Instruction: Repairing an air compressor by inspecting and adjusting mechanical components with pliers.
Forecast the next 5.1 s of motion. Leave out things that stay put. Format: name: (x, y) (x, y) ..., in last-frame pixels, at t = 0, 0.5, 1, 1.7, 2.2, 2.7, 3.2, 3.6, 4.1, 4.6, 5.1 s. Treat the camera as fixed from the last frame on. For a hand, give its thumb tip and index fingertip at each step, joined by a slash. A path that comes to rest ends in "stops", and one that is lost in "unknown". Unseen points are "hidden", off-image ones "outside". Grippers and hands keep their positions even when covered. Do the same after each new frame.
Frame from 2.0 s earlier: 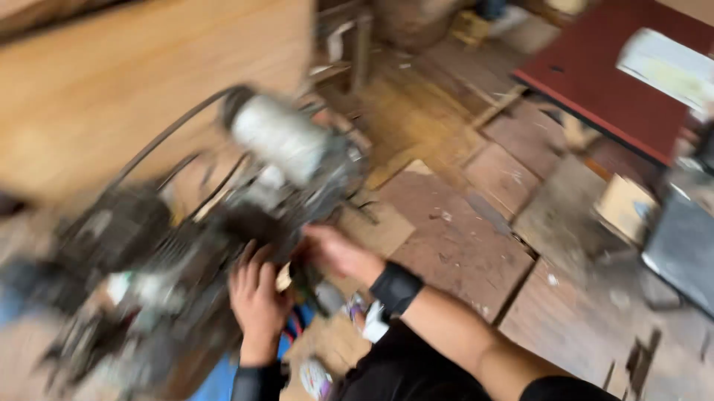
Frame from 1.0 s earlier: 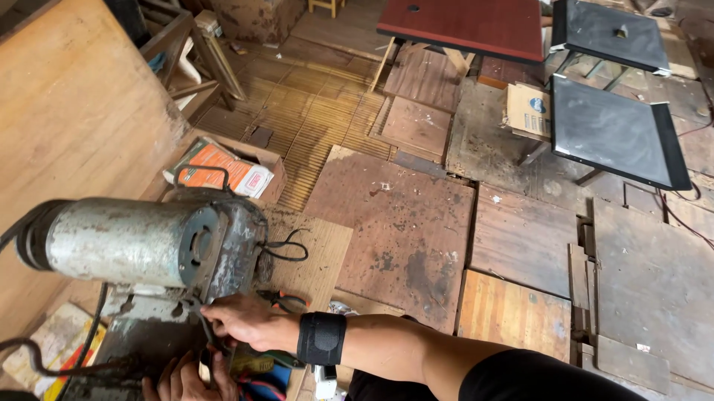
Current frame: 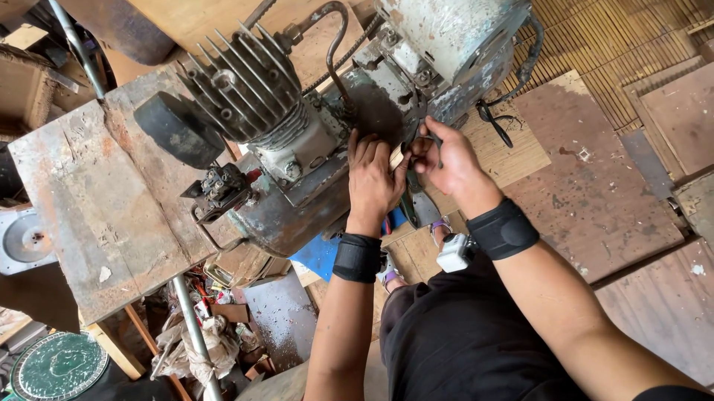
dark metal long-nose pliers: (422, 120) (426, 113) (419, 117) (412, 112) (410, 110) (415, 109) (423, 109) (451, 115) (434, 109) stops
right hand: (434, 117)/(428, 131) (440, 111)/(436, 126) (432, 116)/(426, 130) (425, 111)/(400, 111) (426, 106)/(395, 125) (431, 106)/(403, 129) (437, 105)/(419, 129) (452, 96)/(449, 131) (439, 107)/(424, 136) stops

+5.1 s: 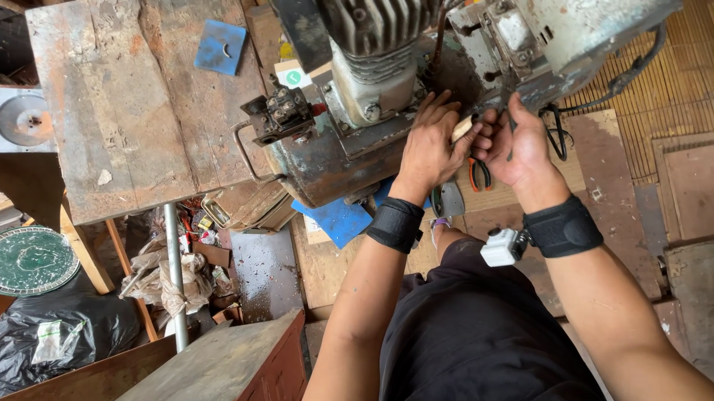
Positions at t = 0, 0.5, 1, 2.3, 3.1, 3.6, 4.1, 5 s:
dark metal long-nose pliers: (507, 91) (509, 97) (509, 126) (482, 93) (493, 42) (490, 46) (497, 39) (502, 91)
right hand: (522, 94)/(495, 119) (521, 96)/(496, 123) (513, 131)/(495, 151) (496, 104)/(488, 107) (505, 62)/(508, 63) (494, 76)/(495, 71) (503, 75)/(501, 73) (508, 115)/(502, 120)

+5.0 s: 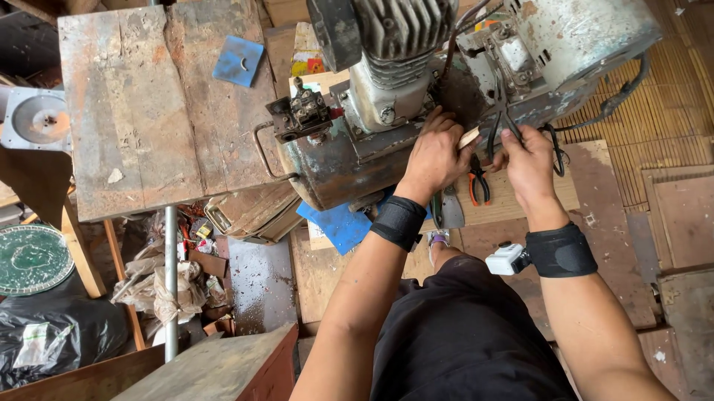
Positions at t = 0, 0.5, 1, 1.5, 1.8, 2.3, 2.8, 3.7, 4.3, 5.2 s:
dark metal long-nose pliers: (502, 107) (508, 119) (506, 113) (504, 109) (503, 106) (508, 110) (504, 110) (497, 106) (496, 111) (563, 164)
left hand: (475, 139)/(460, 140) (475, 144)/(458, 144) (470, 144)/(458, 140) (474, 141)/(460, 138) (475, 139)/(459, 140) (475, 140)/(460, 138) (472, 143)/(460, 138) (473, 138)/(464, 126) (475, 137)/(458, 134) (478, 139)/(459, 137)
right hand: (507, 129)/(502, 133) (527, 136)/(511, 147) (522, 126)/(505, 136) (517, 114)/(484, 115) (518, 111)/(486, 119) (524, 109)/(501, 130) (517, 111)/(485, 124) (513, 104)/(476, 118) (492, 115)/(486, 130) (560, 174)/(542, 175)

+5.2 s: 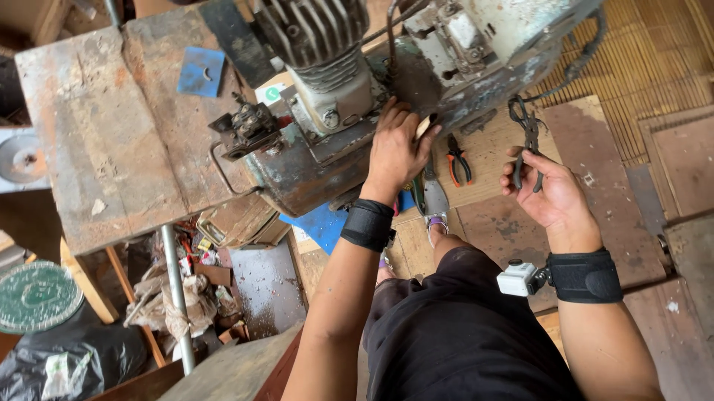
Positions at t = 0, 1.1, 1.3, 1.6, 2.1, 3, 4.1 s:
dark metal long-nose pliers: (531, 140) (605, 164) (623, 160) (642, 129) (643, 119) (685, 51) outside
small wooden-handled brush: (424, 126) (432, 166) (428, 160) (454, 172) (454, 172) (454, 172) hidden
left hand: (437, 128)/(419, 128) (442, 176)/(425, 169) (435, 173)/(417, 168) (432, 193)/(413, 187) (507, 182)/(489, 170) (563, 92)/(551, 84) (713, 32)/outside
right hand: (529, 151)/(511, 154) (597, 171)/(585, 170) (616, 168)/(604, 167) (634, 140)/(624, 142) (633, 128)/(622, 132) (680, 61)/(673, 67) outside

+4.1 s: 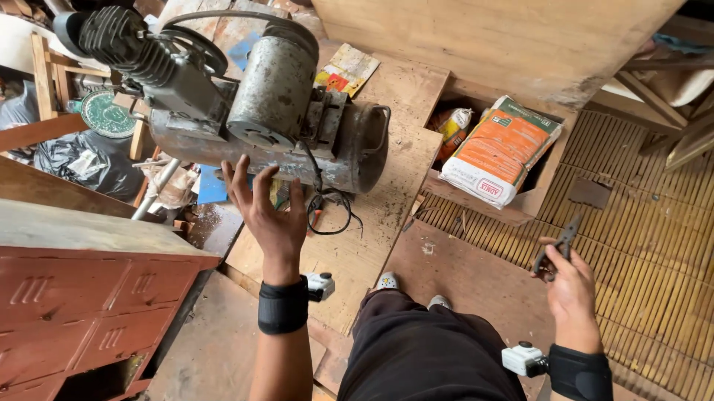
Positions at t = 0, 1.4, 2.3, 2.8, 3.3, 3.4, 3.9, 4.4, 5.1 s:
dark metal long-nose pliers: (563, 242) (466, 109) (472, 85) (467, 103) (450, 113) (448, 107) (412, 63) (360, 57) (333, 60)
left hand: (295, 181)/(278, 170) (283, 113)/(249, 106) (272, 121)/(252, 112) (291, 111)/(253, 101) (292, 106)/(254, 95) (291, 104)/(255, 93) (324, 14)/(290, 11) (321, 51)/(263, 21) (317, 49)/(262, 17)
right hand: (547, 247)/(538, 245) (463, 120)/(458, 118) (470, 96)/(463, 98) (468, 111)/(464, 113) (455, 121)/(455, 122) (451, 114)/(451, 115) (419, 67)/(416, 66) (372, 51)/(366, 58) (340, 62)/(336, 60)

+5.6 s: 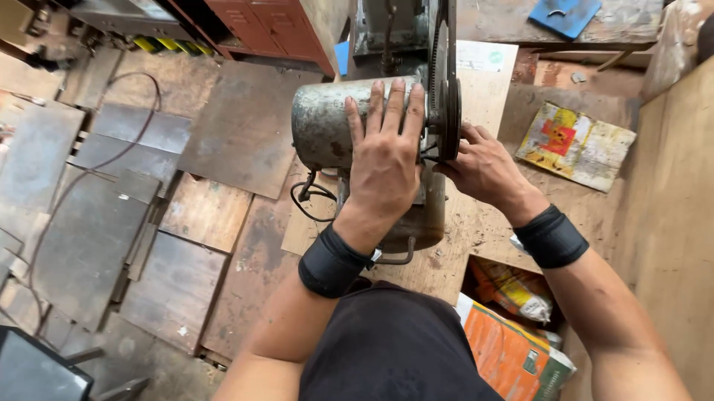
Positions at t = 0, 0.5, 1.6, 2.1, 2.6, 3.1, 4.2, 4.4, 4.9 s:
dark metal long-nose pliers: (433, 159) hidden hidden hidden hidden (470, 180) (454, 194) (448, 193) (435, 186)
left hand: (407, 142)/(412, 85) (418, 130)/(416, 82) (426, 133)/(420, 85) (425, 143)/(426, 85) (420, 144)/(428, 84) (393, 154)/(429, 88) (402, 169)/(400, 90) (395, 165)/(388, 90) (369, 169)/(364, 98)
right hand: (433, 172)/(430, 157) (433, 161)/(435, 159) (423, 162)/(422, 149) (439, 159)/(445, 161) (431, 170)/(439, 169) (477, 193)/(489, 203) (461, 210)/(472, 221) (462, 206)/(464, 225) (455, 185)/(452, 207)

